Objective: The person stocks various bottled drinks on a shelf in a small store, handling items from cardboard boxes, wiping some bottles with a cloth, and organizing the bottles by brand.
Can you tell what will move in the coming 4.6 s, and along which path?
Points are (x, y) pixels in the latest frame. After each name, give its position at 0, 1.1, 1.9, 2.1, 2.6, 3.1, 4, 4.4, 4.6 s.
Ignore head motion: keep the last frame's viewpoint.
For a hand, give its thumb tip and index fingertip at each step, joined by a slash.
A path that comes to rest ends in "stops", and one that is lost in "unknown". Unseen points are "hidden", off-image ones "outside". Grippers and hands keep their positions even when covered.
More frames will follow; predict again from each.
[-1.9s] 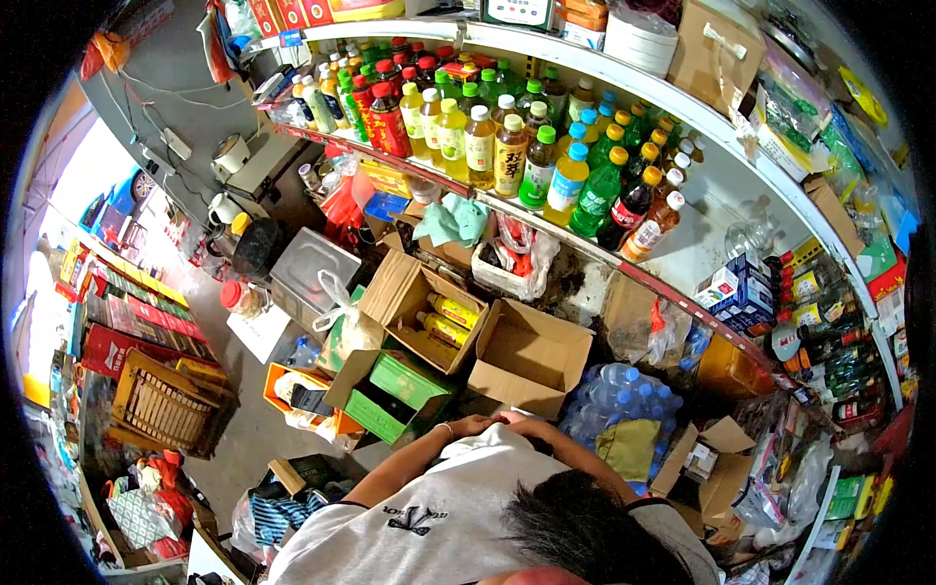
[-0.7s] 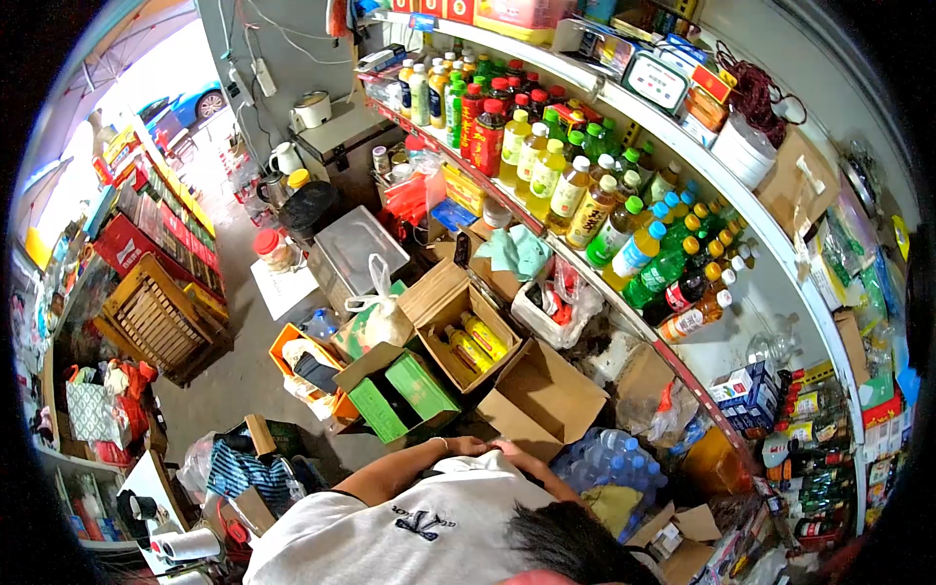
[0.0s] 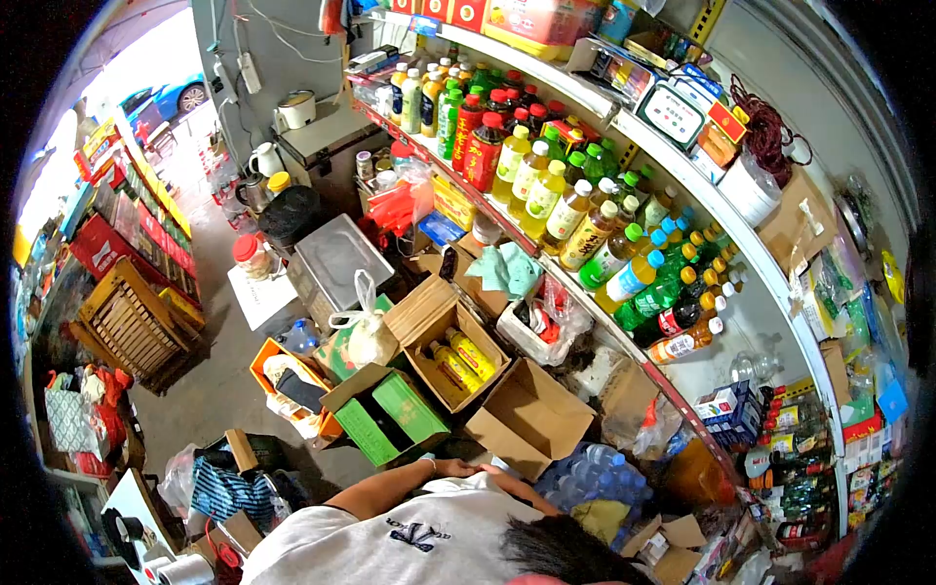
left hand: (478, 469)/(474, 470) (467, 467)/(463, 477) (452, 476)/(451, 478) (454, 481)/(457, 483) (468, 484)/(469, 485) (481, 475)/(479, 477) (488, 476)/(483, 481) (477, 477)/(478, 478) (487, 477)/(484, 481)
right hand: (472, 479)/(468, 466) (457, 479)/(457, 469) (447, 483)/(448, 472) (453, 486)/(453, 477) (462, 481)/(465, 473) (474, 481)/(477, 469) stops

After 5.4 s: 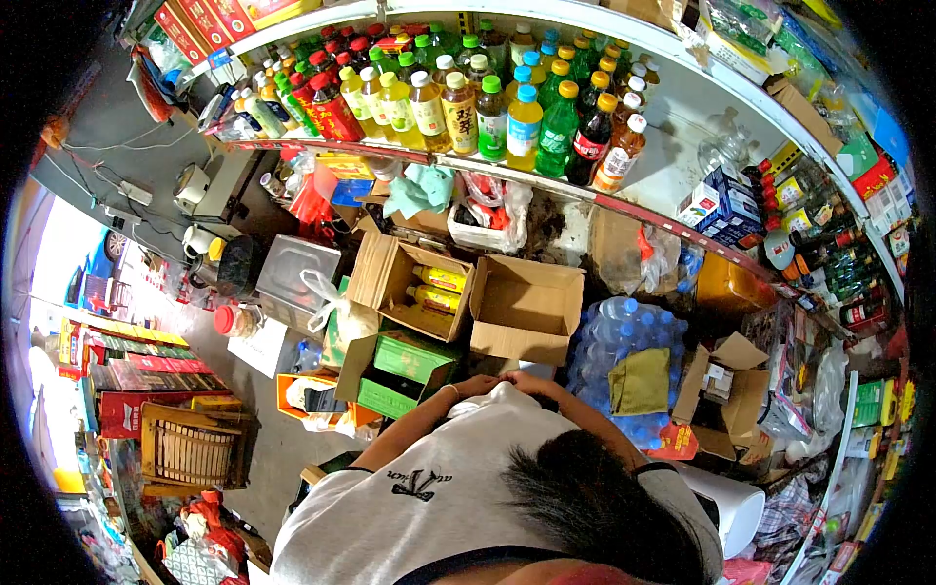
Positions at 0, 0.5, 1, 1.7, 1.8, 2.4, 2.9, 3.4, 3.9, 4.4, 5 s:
left hand: (501, 377)/(502, 384) (503, 382)/(505, 382) (480, 368)/(484, 370) (534, 119)/(522, 87) (494, 118)/(482, 87) (443, 108)/(445, 72) (437, 98)/(446, 69) (440, 94)/(443, 71) (459, 86)/(456, 70) (452, 85)/(451, 74) (453, 87)/(461, 74)
right hand: (498, 388)/(496, 378) (499, 386)/(498, 380) (530, 350)/(531, 348) (605, 128)/(615, 104) (589, 137)/(593, 114) (496, 89)/(488, 72) (488, 104)/(478, 72) (486, 108)/(483, 78) (486, 107)/(485, 75) (488, 105)/(481, 75) (492, 109)/(488, 84)

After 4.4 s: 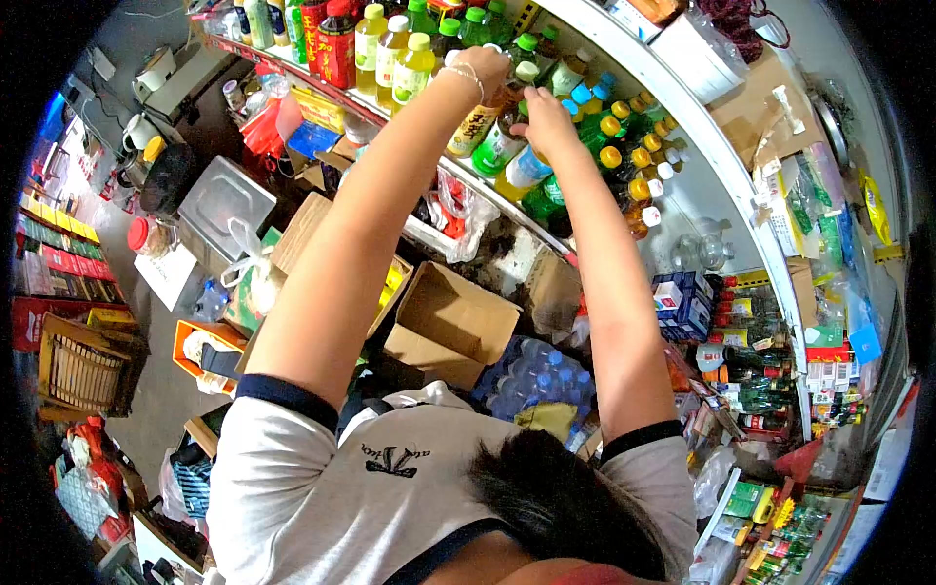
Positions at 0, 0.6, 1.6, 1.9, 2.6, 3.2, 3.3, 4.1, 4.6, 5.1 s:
left hand: (489, 83)/(494, 70) (488, 85)/(504, 76) (482, 86)/(490, 82) (491, 92)/(500, 86) (446, 77)/(462, 42) (463, 79)/(463, 48) (465, 82)/(466, 47) (466, 81)/(471, 47) (466, 84)/(469, 43) (413, 200)/(421, 167)
right hand: (517, 126)/(527, 90) (518, 131)/(529, 103) (514, 122)/(531, 99) (513, 124)/(531, 103) (521, 106)/(542, 82) (489, 55)/(488, 31) (482, 59)/(479, 38) (494, 62)/(496, 26) (521, 78)/(520, 60) (562, 216)/(561, 197)

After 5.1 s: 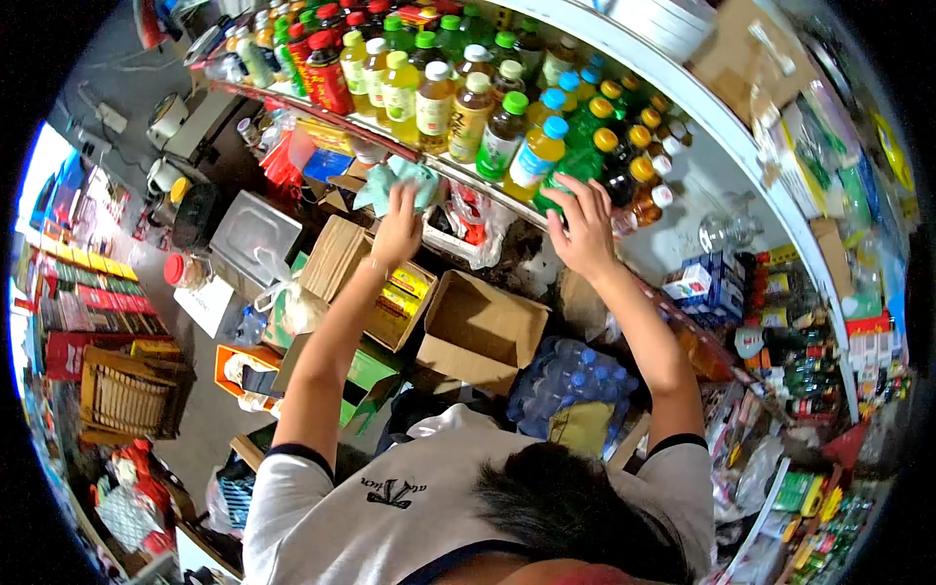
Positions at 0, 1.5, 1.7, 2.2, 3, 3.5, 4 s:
green cardboard box: (358, 377) (344, 389) (336, 388) (315, 399) (342, 382) (345, 382) (353, 378)
left hand: (416, 212)/(418, 179) (413, 422)/(396, 402) (380, 413)/(374, 403) (347, 430)/(328, 425) (338, 378)/(325, 369) (357, 379)/(353, 374) (354, 377)/(348, 377)
right hand: (556, 207)/(551, 188) (519, 335)/(524, 317) (449, 388)/(446, 371) (389, 389)/(381, 376) (386, 414)/(384, 408) (398, 423)/(392, 411) (402, 428)/(398, 417)

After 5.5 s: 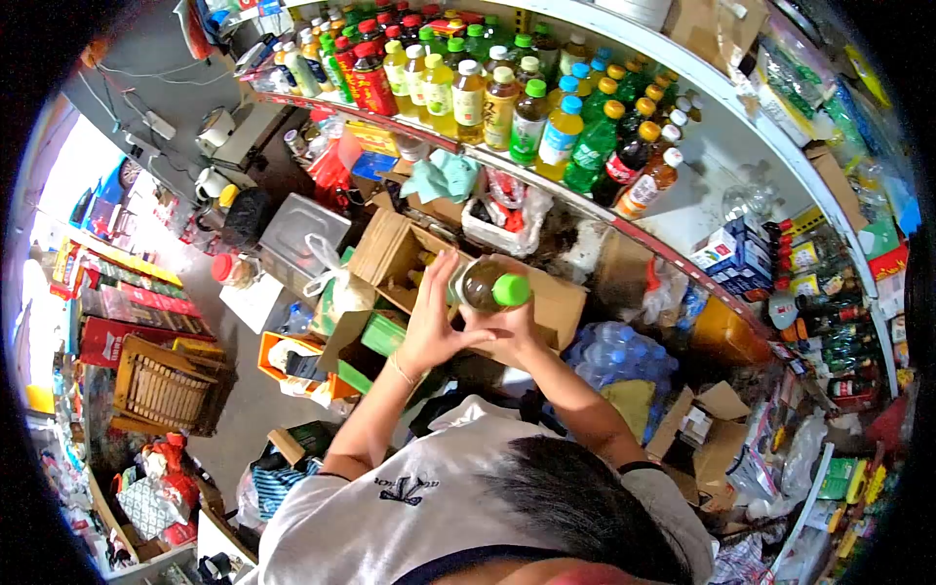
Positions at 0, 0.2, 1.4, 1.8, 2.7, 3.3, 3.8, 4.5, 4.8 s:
green-capped green tea bottle: (483, 285) (563, 246) (536, 52) (548, 46) (552, 48) (553, 62) (555, 75) stops
left hand: (495, 333)/(456, 253) (519, 261)/(519, 201) (541, 104)/(527, 67) (537, 107)/(529, 74) (538, 109)/(530, 75) (540, 109)/(531, 73) (541, 108)/(532, 73) (541, 111)/(532, 74) (555, 128)/(538, 94)
right hand: (466, 304)/(489, 261) (532, 269)/(581, 203) (543, 70)/(542, 31) (536, 44)/(566, 34) (547, 28)/(555, 11) (535, 62)/(574, 38) (546, 75)/(551, 66) (571, 81)/(567, 64) (602, 83)/(596, 68)

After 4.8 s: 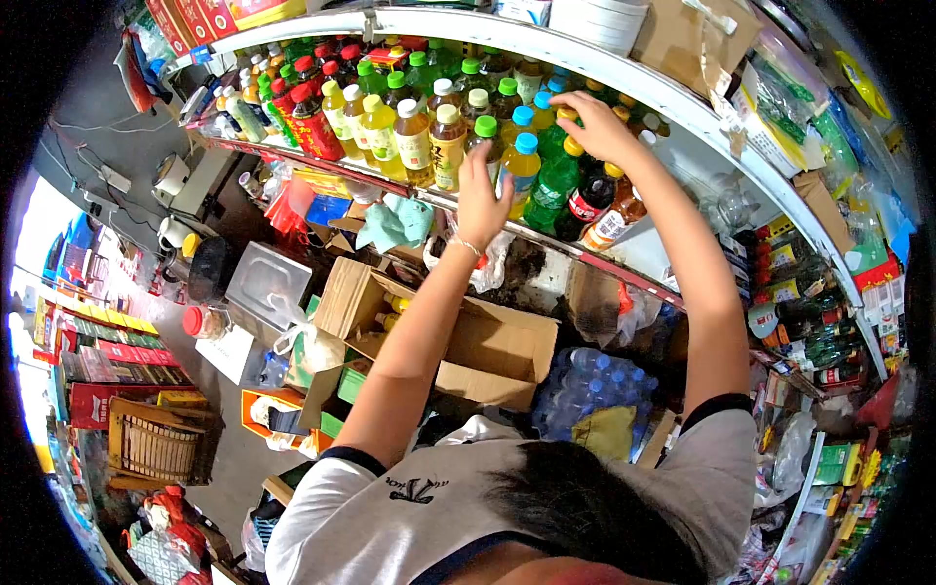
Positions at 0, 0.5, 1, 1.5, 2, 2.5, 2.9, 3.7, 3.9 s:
white-capped peach drink bottle: (614, 221) (614, 221) (619, 216) (623, 213) (631, 217) (646, 220) stops
white-capped peach drink bottle: hidden (631, 171) (631, 171) (631, 171) (631, 171) (635, 166) (649, 173) (655, 190) (655, 190)
left hand: (509, 175)/(487, 138) (531, 181)/(523, 151) (582, 126)/(563, 93) (594, 125)/(573, 110) (590, 121)/(570, 107) (650, 194)/(656, 174) (657, 196)/(652, 179) (605, 130)/(602, 111) (581, 113)/(572, 88)
right hand: (560, 116)/(553, 97) (659, 144)/(664, 128) (616, 224)/(642, 202) (611, 219)/(638, 200) (638, 209)/(656, 188) (631, 164)/(631, 149) (649, 168)/(646, 158) (612, 141)/(605, 126) (620, 140)/(616, 127)

